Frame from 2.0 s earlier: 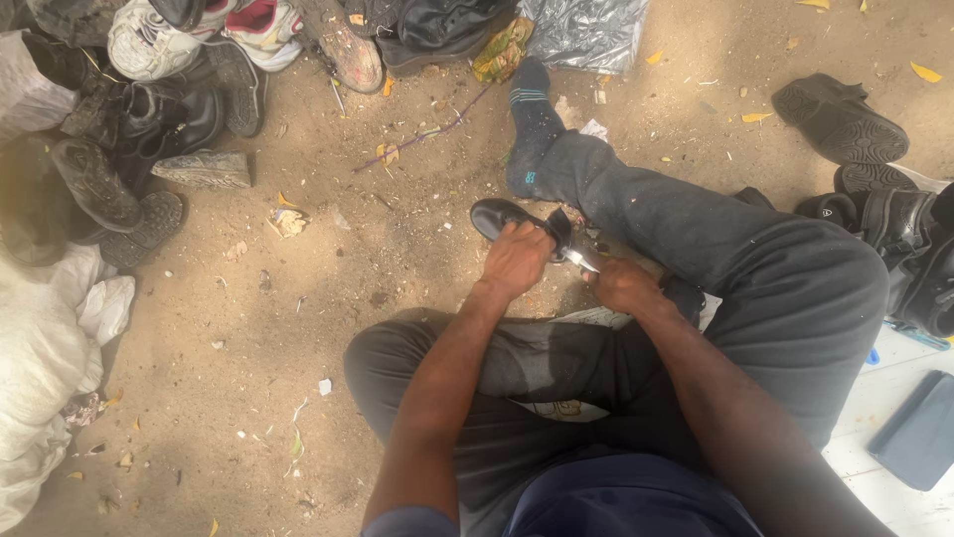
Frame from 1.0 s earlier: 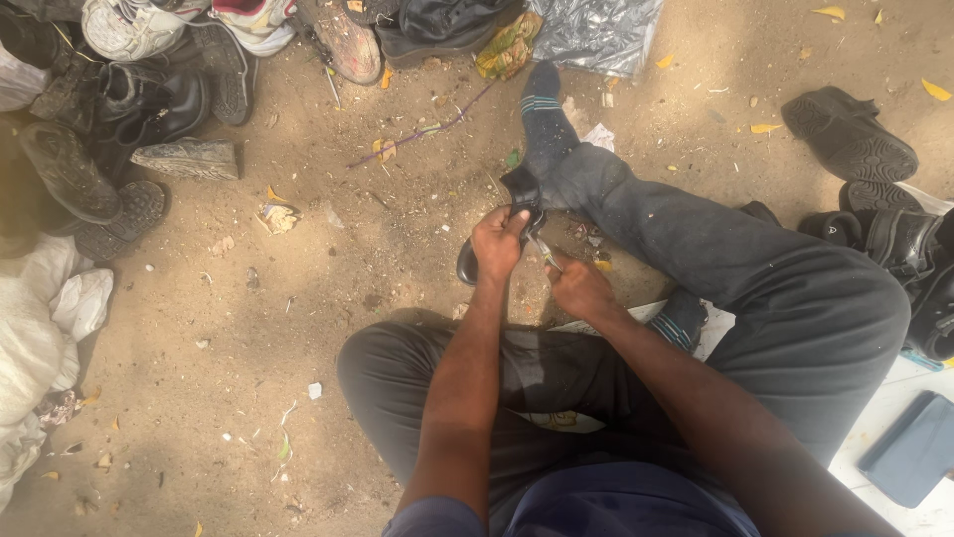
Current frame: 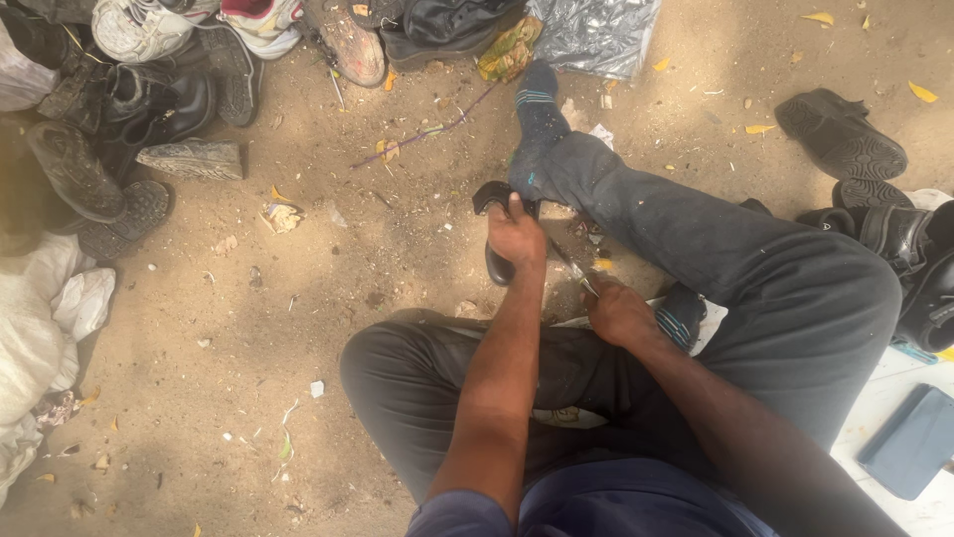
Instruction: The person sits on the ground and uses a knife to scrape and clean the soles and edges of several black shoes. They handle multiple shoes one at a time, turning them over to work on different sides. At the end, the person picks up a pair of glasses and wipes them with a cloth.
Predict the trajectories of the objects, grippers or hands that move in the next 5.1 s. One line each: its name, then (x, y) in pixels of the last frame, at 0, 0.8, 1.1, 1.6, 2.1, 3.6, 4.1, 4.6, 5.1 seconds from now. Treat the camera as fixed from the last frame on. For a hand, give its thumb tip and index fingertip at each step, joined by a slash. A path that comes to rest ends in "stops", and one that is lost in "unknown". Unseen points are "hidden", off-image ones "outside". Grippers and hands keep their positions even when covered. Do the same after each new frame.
knife: (577, 274) (549, 274) (537, 311) (522, 323) (537, 311) (557, 276) (534, 232) (536, 239) (550, 279)
small glossy black shoe (upper): (504, 227) (508, 226) (509, 227) (520, 218) (502, 220) (496, 227) (493, 245) (494, 244) (491, 255)
left hand: (514, 195)/(518, 208) (491, 195)/(497, 199) (487, 192)/(493, 197) (539, 243)/(500, 226) (514, 245)/(501, 257) (513, 230)/(500, 199) (515, 226)/(507, 230) (516, 230)/(509, 232) (498, 233)/(491, 233)
right hand: (583, 291)/(587, 270) (552, 289)/(552, 289) (540, 327)/(542, 324) (525, 345)/(533, 328) (537, 335)/(549, 318) (563, 300)/(569, 271) (537, 236)/(538, 211) (541, 247)/(540, 224) (560, 294)/(556, 272)

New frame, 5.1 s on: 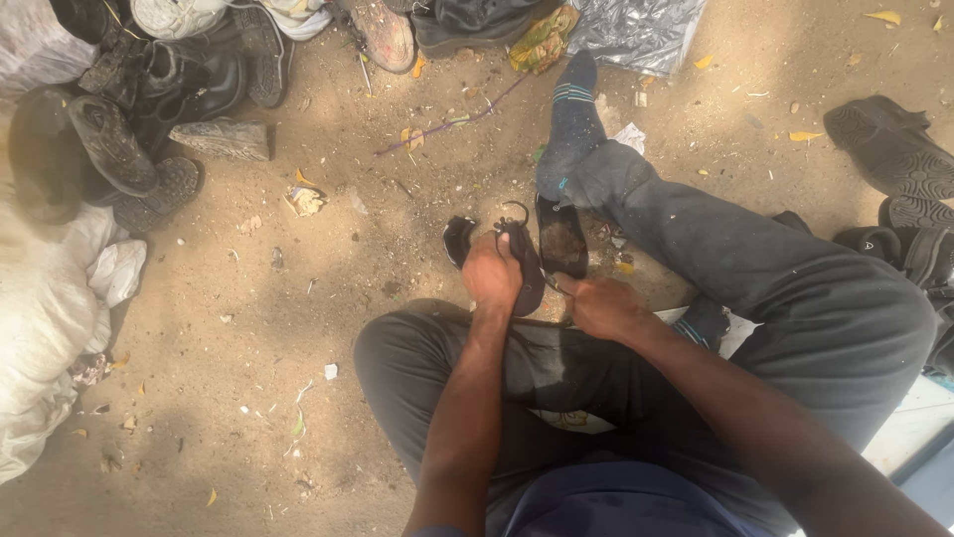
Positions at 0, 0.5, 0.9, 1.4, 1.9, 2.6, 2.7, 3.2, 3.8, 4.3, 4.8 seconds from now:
knife: (556, 283) (577, 339) (568, 279) (572, 287) (568, 271) (564, 248) (561, 254) (550, 278) (548, 266) (555, 252) (565, 250)
small glossy black shoe (upper): (498, 257) (492, 247) (490, 242) (435, 232) hidden hidden hidden hidden hidden hidden hidden
small black shoe sole: (562, 243) (562, 243) (562, 243) (562, 243) (519, 249) (486, 254) (404, 247) hidden hidden hidden hidden
dusty dark lace-up shoe (upper): (382, 31) (382, 31) (382, 31) (382, 31) (382, 31) (382, 31) (382, 31) (382, 31) (391, 36) (434, 243) (462, 241)
left hand: (506, 235)/(498, 234) (498, 229)/(486, 224) (533, 237)/(515, 215) (443, 240)/(442, 242) outside (466, 266)/(467, 268) (375, 251)/(377, 250) (379, 80)/(356, 83) (416, 182)/(401, 177) (502, 231)/(466, 188) (508, 219)/(488, 204)
right hand: (565, 300)/(563, 276) (601, 338)/(600, 322) (582, 300)/(586, 283) (588, 312)/(588, 285) (568, 306)/(568, 292) (579, 284)/(578, 261) (574, 284)/(575, 262) (558, 301)/(560, 278) (557, 289)/(557, 274) (559, 275)/(570, 256) (570, 275)/(575, 263)

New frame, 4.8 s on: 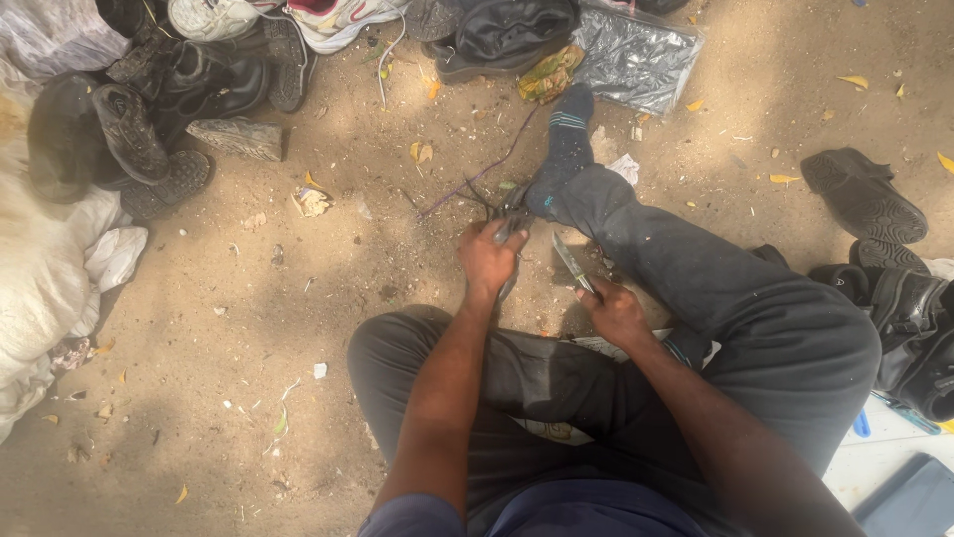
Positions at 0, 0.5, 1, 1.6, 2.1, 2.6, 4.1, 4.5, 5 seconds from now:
knife: (575, 268) (530, 238) (539, 266) (532, 282) (532, 297) (523, 306) (596, 291) (583, 294) (568, 324)
dusty dark lace-up shoe (upper): (507, 239) (502, 247) (504, 247) (504, 244) (507, 237) (511, 242) (546, 217) stops
left hand: (524, 235)/(505, 220) (513, 227)/(506, 223) (516, 228)/(507, 226) (491, 215)/(495, 218) (492, 214)/(499, 217) (497, 217)/(499, 217) (571, 236)/(540, 233) (560, 228)/(535, 232) (550, 229)/(536, 233)
right hand: (579, 292)/(584, 282) (534, 250)/(541, 238) (543, 280)/(545, 258) (538, 300)/(538, 284) (537, 313)/(537, 307) (523, 322)/(527, 314) (597, 303)/(598, 290) (581, 302)/(584, 297) (564, 335)/(573, 321)

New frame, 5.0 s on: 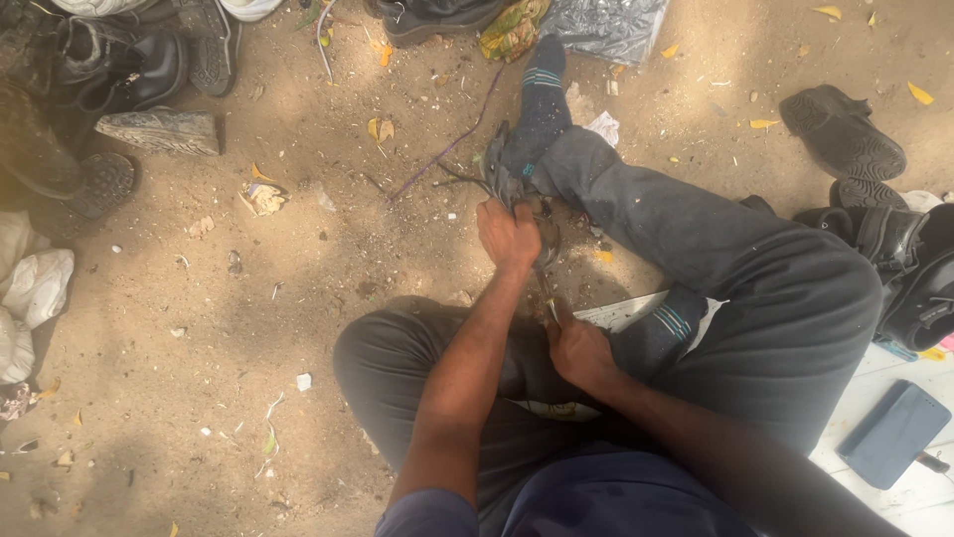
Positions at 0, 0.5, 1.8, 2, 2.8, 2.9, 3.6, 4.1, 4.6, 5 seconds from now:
knife: (550, 303) (538, 302) (559, 259) (572, 263) (575, 208) (615, 197) (624, 217) (550, 230) (538, 246) (520, 260)
dusty dark lace-up shoe (upper): (513, 191) (505, 204) (487, 222) (481, 215) (497, 196) (497, 203) (469, 233) (475, 230) (480, 222) (480, 216)
tan insole: hidden hidden (531, 210) (500, 212) (551, 233) (587, 230) hidden hidden hidden hidden
left hand: (521, 205)/(507, 211) (496, 213)/(501, 210) (508, 227)/(515, 206) (494, 229)/(491, 215) (542, 253)/(525, 215) (522, 262)/(526, 217) (497, 209)/(492, 208) (507, 212)/(504, 206) (498, 208)/(496, 203) (485, 205)/(479, 194)
right hand: (547, 315)/(555, 298) (536, 316)/(545, 300) (569, 280)/(570, 261) (580, 291)/(578, 282) (566, 253)/(580, 224) (615, 246)/(616, 215) (622, 251)/(623, 241) (559, 245)/(556, 233) (545, 260)/(543, 247) (527, 276)/(528, 266)

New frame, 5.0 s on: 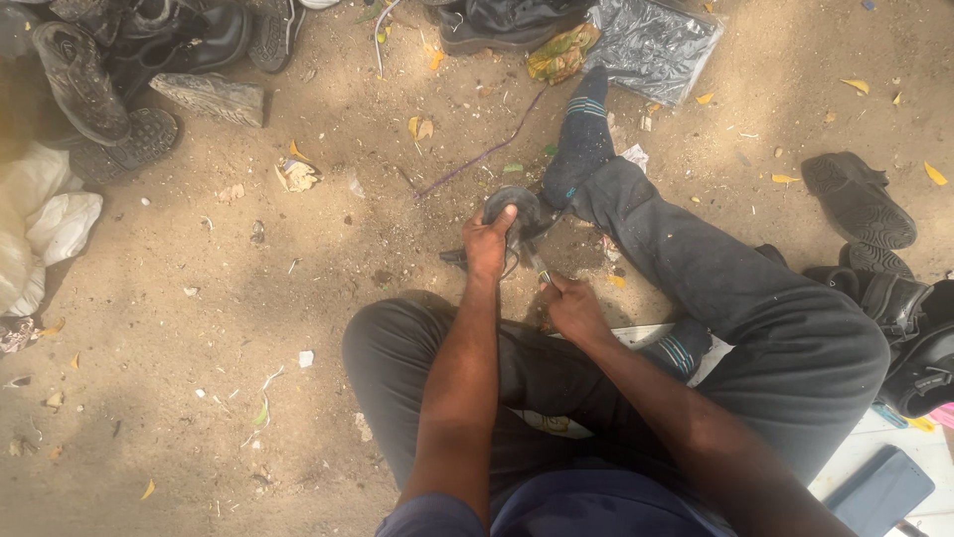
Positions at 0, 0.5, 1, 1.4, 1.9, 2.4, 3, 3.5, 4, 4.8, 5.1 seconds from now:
knife: (540, 268) (530, 263) (528, 282) (537, 274) (559, 290) (557, 298) (550, 289) (532, 293) (520, 303) (571, 275) (558, 263)
dusty dark lace-up shoe (upper): (507, 221) (501, 220) (520, 221) (529, 218) (529, 212) (531, 214) (537, 206) (505, 222) (466, 235) (497, 233) (496, 235)
left hand: (513, 211)/(508, 200) (501, 207)/(498, 200) (510, 229)/(478, 204) (514, 254)/(506, 250) (534, 251)/(525, 252) (544, 254)/(536, 259) (541, 244)/(542, 244) (508, 240)/(510, 239) (485, 245)/(482, 244) (546, 254)/(539, 242) (545, 252)/(535, 242)
right hand: (545, 285)/(547, 276) (531, 273)/(528, 272) (533, 299)/(536, 279) (545, 292)/(547, 272) (564, 305)/(563, 284) (561, 310)/(564, 293) (548, 303)/(550, 305) (528, 308)/(536, 305) (517, 317)/(525, 306) (569, 293)/(573, 276) (554, 273)/(562, 253)

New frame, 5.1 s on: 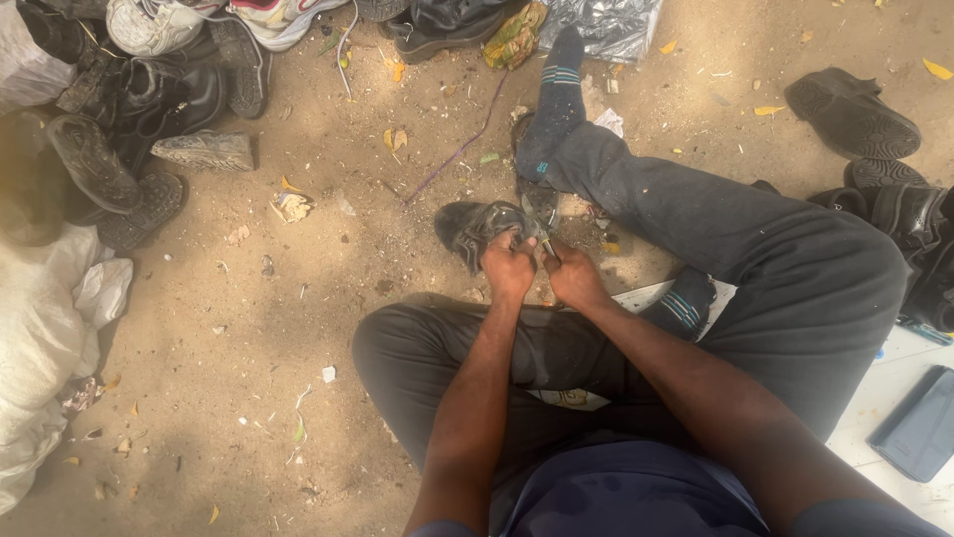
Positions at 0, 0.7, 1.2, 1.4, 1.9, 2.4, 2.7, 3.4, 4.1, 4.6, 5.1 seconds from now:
knife: (547, 246) (501, 250) (525, 248) (556, 177) (711, 147) (630, 171) (559, 231) (555, 257) (559, 259) (568, 263) (537, 276)
dusty dark lace-up shoe (upper): (481, 230) (405, 244) (522, 274) (558, 220) hidden hidden hidden hidden hidden hidden hidden
worn brown shoe sole: (534, 179) (534, 179) (534, 179) (531, 184) (525, 194) (462, 257) hidden hidden hidden hidden hidden
small shoe with grey-brown sole: (380, 7) (380, 7) (380, 7) (380, 7) (380, 7) (380, 7) (380, 7) outside (423, 187) stops
black leather shoe: (455, 30) (455, 30) (455, 30) (455, 30) (455, 30) (455, 30) (455, 30) outside (445, 190) (428, 246) (437, 263)
left hand: (532, 238)/(521, 229) (444, 250)/(437, 244) (578, 298)/(573, 290) (548, 277)/(547, 275) (524, 212)/(525, 220) (397, 285)/(407, 279) (6, 197)/(30, 209) (398, 14)/outside (440, 225)/(420, 214) (424, 248)/(424, 239) (462, 237)/(461, 240)
right hand: (544, 256)/(550, 236) (514, 285)/(515, 262) (533, 269)/(537, 238) (576, 213)/(576, 183) (662, 196)/(673, 187) (612, 223)/(618, 214) (575, 265)/(585, 254) (576, 277)/(580, 258) (574, 281)/(583, 272) (582, 293)/(592, 284) (566, 306)/(578, 305)

